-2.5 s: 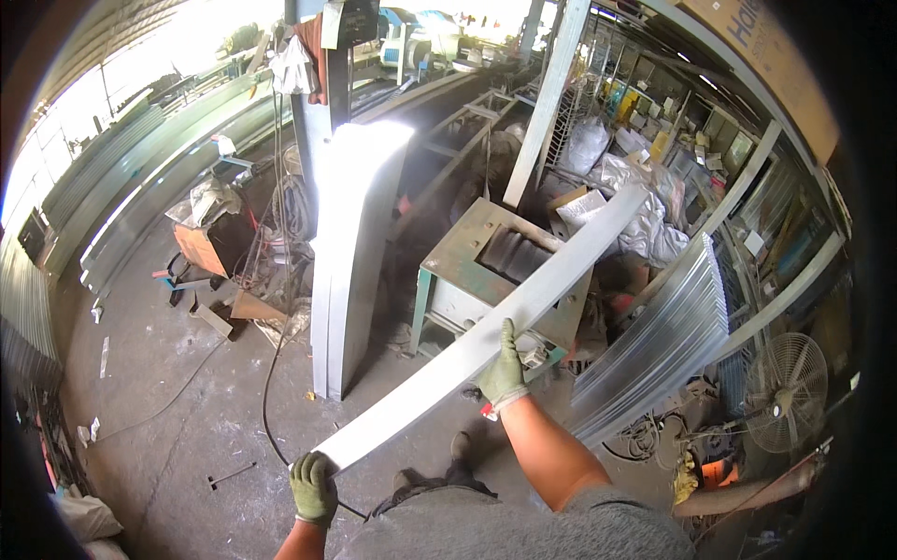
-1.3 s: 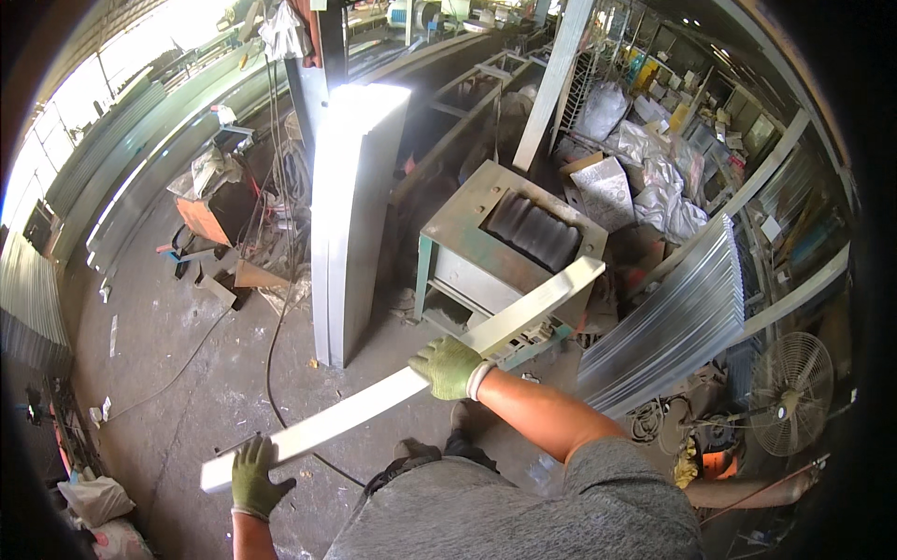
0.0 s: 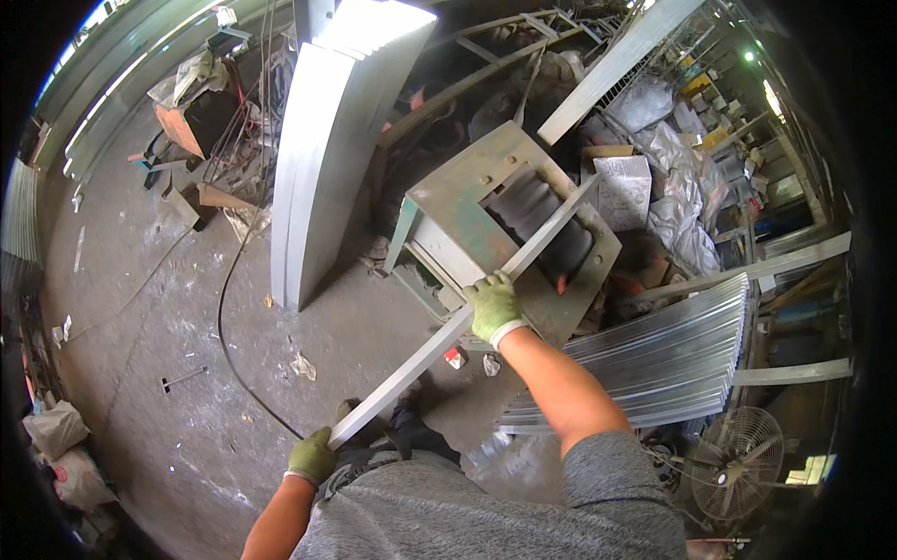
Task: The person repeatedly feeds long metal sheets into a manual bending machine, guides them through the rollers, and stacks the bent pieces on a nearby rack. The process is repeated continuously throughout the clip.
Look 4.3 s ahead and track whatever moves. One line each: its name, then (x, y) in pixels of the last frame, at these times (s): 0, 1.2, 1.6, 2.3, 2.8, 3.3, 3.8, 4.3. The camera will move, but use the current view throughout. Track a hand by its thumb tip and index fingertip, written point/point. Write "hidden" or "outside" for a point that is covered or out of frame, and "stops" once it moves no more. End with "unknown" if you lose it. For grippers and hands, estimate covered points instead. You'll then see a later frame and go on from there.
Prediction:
long silver metal strip: (467, 314) (475, 292) (492, 290) (454, 333) (435, 348) (447, 332) (442, 342) (439, 335)
left hand: (338, 443)/(331, 440) (354, 418)/(345, 413) (400, 382)/(383, 389) (347, 427)/(340, 433) (297, 464)/(296, 466) (323, 434)/(319, 434) (306, 454)/(303, 457) (310, 436)/(301, 447)
right hand: (473, 308)/(469, 292) (480, 292)/(469, 270) (491, 248)/(496, 253) (445, 309)/(452, 308) (382, 367)/(393, 365) (419, 321)/(427, 320) (395, 357)/(405, 354) (390, 354)/(402, 354)

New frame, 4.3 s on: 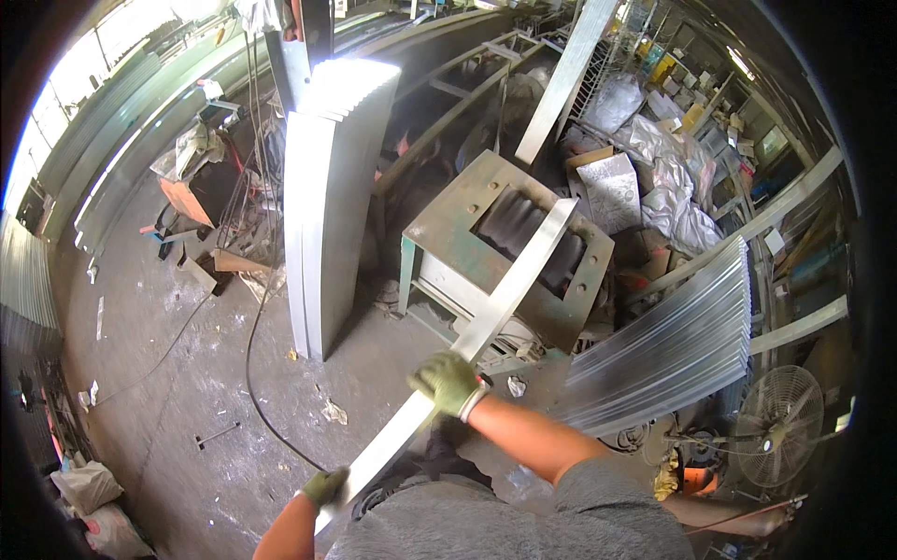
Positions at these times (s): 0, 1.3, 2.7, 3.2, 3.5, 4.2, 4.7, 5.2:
long silver metal strip: (455, 360) (443, 383) (489, 310) (482, 332) (468, 354) (444, 387) (455, 347) (431, 379)
left hand: (345, 472)/(339, 485) (337, 533)/(338, 517) (420, 408)/(405, 409) (407, 427)/(394, 430) (386, 456)/(380, 459) (340, 504)/(333, 508) (373, 445)/(365, 452) (316, 510)/(311, 516)
right hand: (410, 381)/(422, 381) (355, 446)/(377, 454) (463, 286)/(472, 295) (454, 316)/(465, 325) (433, 351)/(447, 358) (380, 417)/(392, 419) (428, 340)/(440, 349) (355, 435)/(363, 434)

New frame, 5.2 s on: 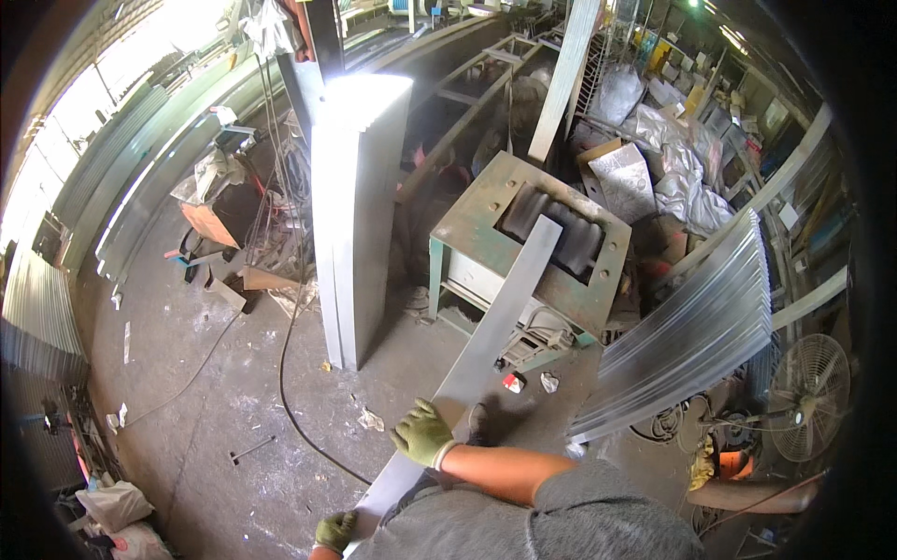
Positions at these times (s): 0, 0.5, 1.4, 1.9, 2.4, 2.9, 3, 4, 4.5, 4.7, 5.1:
long silver metal strip: (467, 375) (512, 330) (435, 300) (335, 239) (195, 194) (232, 145) (244, 141) (344, 167) (353, 164) (355, 166) hidden
left hand: (356, 514)/(350, 521) (367, 479)/(359, 473) (361, 438)/(331, 399) (359, 277)/(248, 204) (205, 151)/(180, 139) (239, 122)/(218, 100) (259, 127)/(230, 106) (356, 172)/(351, 165) (365, 183)/(356, 187) (364, 184)/(360, 188) (318, 209)/(314, 212)
right hand: (394, 434)/(402, 433) (535, 318)/(508, 315) (390, 395)/(391, 390) (353, 409)/(357, 403) (431, 362)/(428, 351) (541, 366)/(543, 369) (530, 350)/(532, 354) (514, 354)/(517, 359) (514, 362)/(517, 366) (514, 374)/(517, 376) (501, 386)/(512, 391)

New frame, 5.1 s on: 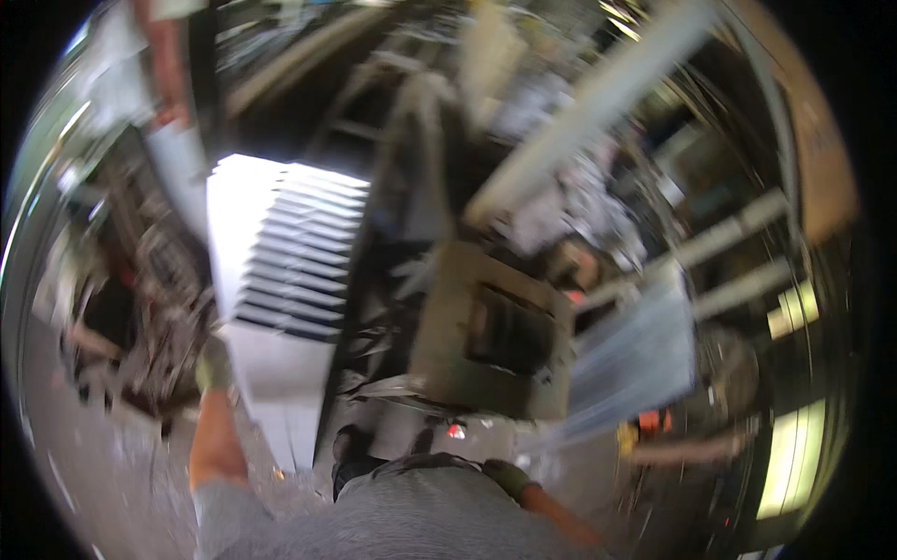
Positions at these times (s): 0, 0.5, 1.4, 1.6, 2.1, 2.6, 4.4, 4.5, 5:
long silver metal strip: hidden hidden (610, 415) (609, 409) (617, 432) (612, 459) (476, 399) (472, 401) (464, 436)
left hand: (219, 331)/(211, 330) (304, 436)/(300, 433) (328, 488)/(318, 486) (334, 496)/(320, 492) (351, 499)/(339, 495) (424, 512)/(404, 481) (447, 559)/(427, 558) outside outside
right hand: (482, 471)/(484, 465) (537, 465)/(542, 468) (624, 390)/(642, 396) (624, 388)/(637, 393) (627, 420)/(639, 417) (656, 443)/(653, 432) (482, 362)/(454, 377) (475, 367)/(453, 381) (468, 425)/(451, 420)

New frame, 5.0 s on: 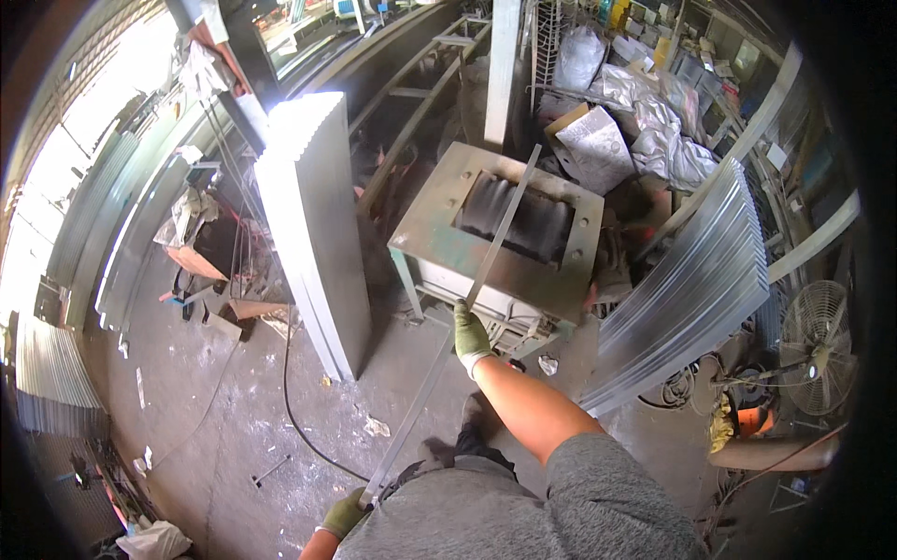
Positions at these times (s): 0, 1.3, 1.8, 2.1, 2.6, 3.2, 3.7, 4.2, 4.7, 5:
long silver metal strip: (460, 322) (490, 272) (509, 196) (524, 160) (522, 192) (475, 328) (470, 353) (496, 276) (504, 267) (499, 288)
left hand: (375, 506)/(370, 492) (414, 431)/(405, 433) (473, 284)/(461, 289) (485, 249)/(478, 247) (480, 299)/(466, 305) (390, 495)/(386, 491) (379, 517)/(372, 508) (425, 440)/(418, 439) (450, 394)/(433, 411) (437, 423)/(425, 434)
right hand: (456, 300)/(458, 312) (495, 262)/(479, 294) (546, 395)/(538, 406) (571, 411)/(564, 419) (545, 405)/(542, 417) (469, 359)/(464, 363) (452, 364)/(469, 351) (486, 247)/(492, 233) (498, 222)/(501, 213) (491, 256)/(490, 245)

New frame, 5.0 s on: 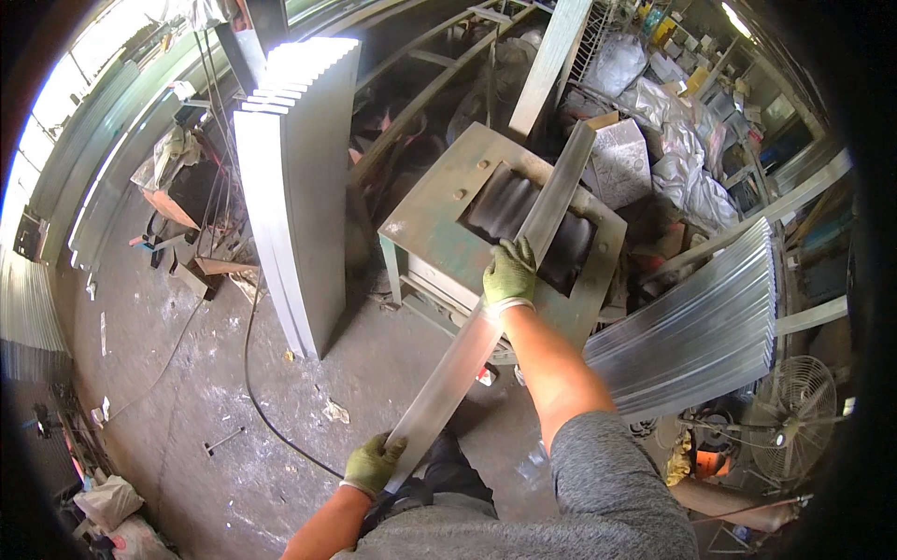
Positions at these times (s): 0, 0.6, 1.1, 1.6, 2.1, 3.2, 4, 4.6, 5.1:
long silver metal strip: (498, 302) (458, 352) (442, 387) (463, 344) (533, 230) (565, 181) (539, 210) (534, 228) (524, 255)
left hand: (405, 441)/(390, 446) (353, 488)/(346, 495) (322, 530)/(317, 533) (356, 496)/(341, 494) (449, 358)/(423, 364) (513, 267)/(493, 273) (465, 342)/(442, 347) (454, 360)/(433, 364) (445, 402)/(420, 407)
right hand: (494, 262)/(495, 248) (437, 346)/(438, 328) (385, 421)/(391, 402) (428, 349)/(441, 323) (464, 322)/(475, 297) (527, 231)/(537, 217) (477, 300)/(493, 278) (494, 277)/(497, 270) (466, 290)/(468, 284)

